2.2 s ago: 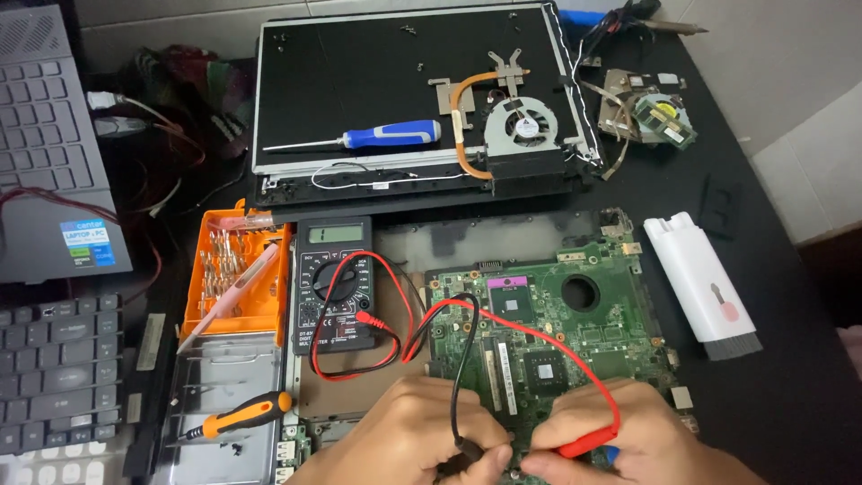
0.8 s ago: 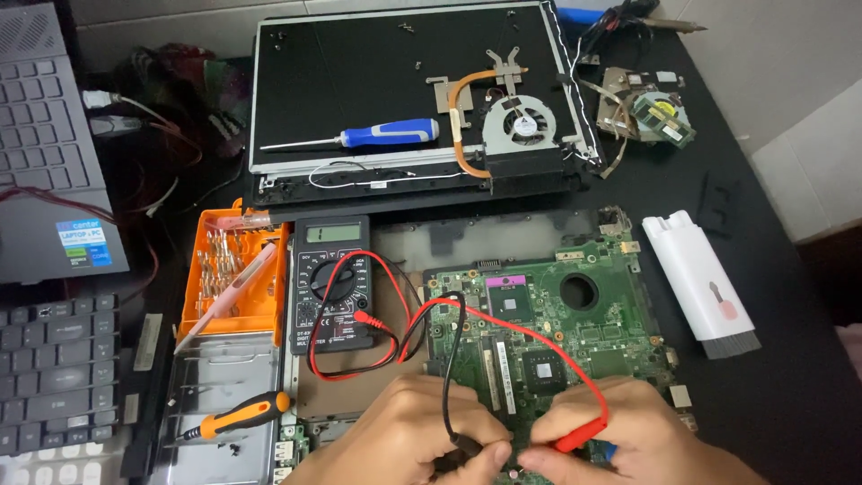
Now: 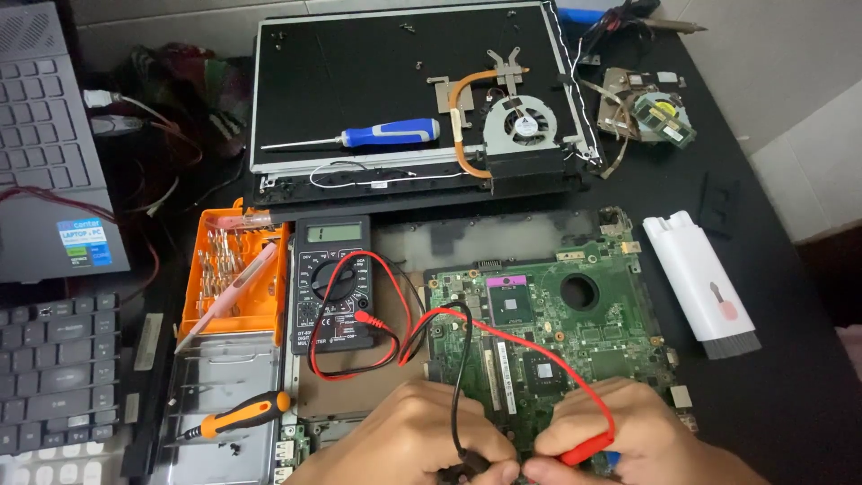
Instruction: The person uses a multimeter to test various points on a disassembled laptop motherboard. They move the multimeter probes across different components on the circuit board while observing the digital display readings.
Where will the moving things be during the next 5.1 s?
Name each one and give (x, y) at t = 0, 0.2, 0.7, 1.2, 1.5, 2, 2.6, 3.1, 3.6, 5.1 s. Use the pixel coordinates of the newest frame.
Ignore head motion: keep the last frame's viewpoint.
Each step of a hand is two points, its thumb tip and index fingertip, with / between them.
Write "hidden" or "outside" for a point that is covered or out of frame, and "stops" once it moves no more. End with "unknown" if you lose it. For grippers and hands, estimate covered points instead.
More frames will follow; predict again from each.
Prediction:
red multimeter probe: (583, 451) (582, 451) (580, 446) (579, 441) (578, 438) (585, 419) (589, 384) stops
black multimeter probe: (466, 467) (465, 467) (466, 467) (479, 478) (481, 478) (463, 466) (481, 425) (483, 437) stops
left hand: (513, 469)/(507, 471) (515, 468)/(507, 471) (516, 470)/(504, 471) outside outside (516, 464)/(503, 462) (515, 421)/(509, 417) (520, 430)/(510, 419) stops
right hand: (524, 466)/(549, 466) (523, 463)/(549, 464) (524, 465)/(545, 459) (527, 460)/(549, 460) (528, 457)/(547, 457) (539, 424)/(549, 436) (550, 380)/(553, 396) stops

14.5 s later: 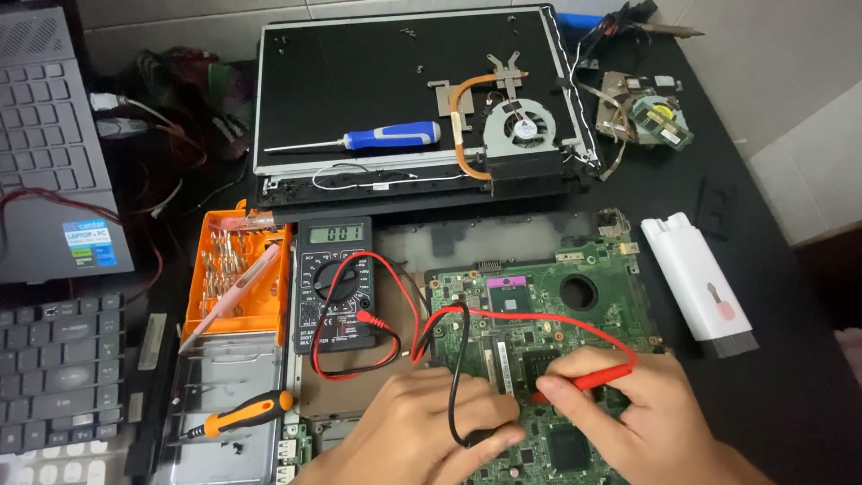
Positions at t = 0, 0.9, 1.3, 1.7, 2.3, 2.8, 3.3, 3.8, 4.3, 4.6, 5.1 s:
red multimeter probe: (587, 383) (588, 381) (601, 364) (552, 308) (547, 310) (541, 311) (542, 309) (542, 311) (547, 308) (545, 308) (553, 306)
black multimeter probe: (482, 436) (482, 435) (460, 434) (437, 381) (433, 373) (432, 378) (435, 378) (431, 377) (431, 371) stops
left hand: (517, 428)/(511, 421) (517, 426)/(509, 420) (500, 409)/(491, 409) (465, 350)/(467, 344) (457, 341)/(454, 326) (452, 351)/(455, 327) (453, 351)/(455, 333) stops
right hand: (545, 381)/(553, 395) (548, 381)/(556, 395) (560, 363)/(564, 366) (527, 313)/(510, 308) (522, 310)/(509, 300) (521, 309)/(507, 305) (521, 310)/(507, 306) (523, 312)/(510, 306) (526, 307)/(512, 302) (524, 310)/(511, 302) (532, 308)/(516, 304)

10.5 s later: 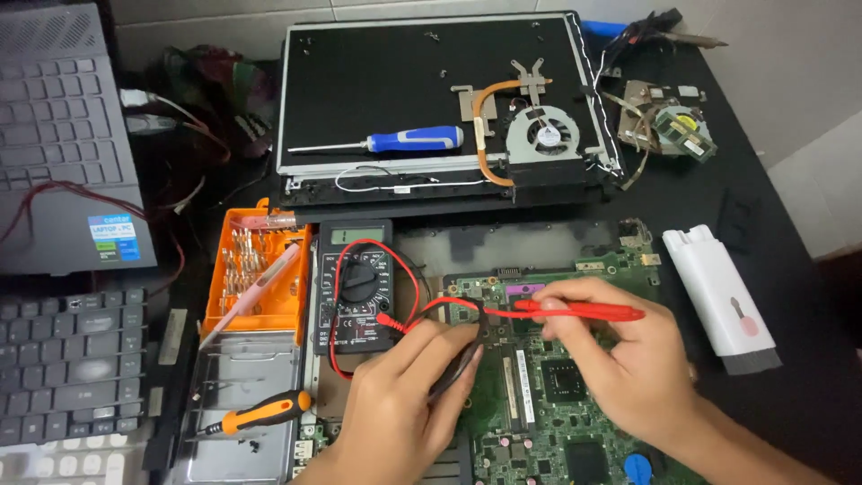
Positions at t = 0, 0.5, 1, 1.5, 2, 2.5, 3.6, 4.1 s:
red multimeter probe: (574, 309) (581, 276) (579, 282) (577, 281) (577, 281) (578, 282) (831, 180) outside
black multimeter probe: (454, 372) (476, 344) (481, 345) (484, 349) (484, 350) (484, 351) (443, 463) (264, 409)
left hand: (474, 356)/(480, 337) (490, 330)/(496, 295) (481, 321)/(495, 303) (485, 321)/(495, 312) (485, 322)/(493, 314) (487, 322)/(494, 313) (477, 447)/(432, 475) (303, 391)/(319, 428)
right hand: (553, 308)/(537, 302) (560, 277)/(544, 272) (554, 282)/(540, 274) (552, 282)/(538, 273) (552, 282)/(538, 274) (552, 281)/(538, 276) (811, 154)/(769, 172) (847, 138)/(839, 136)

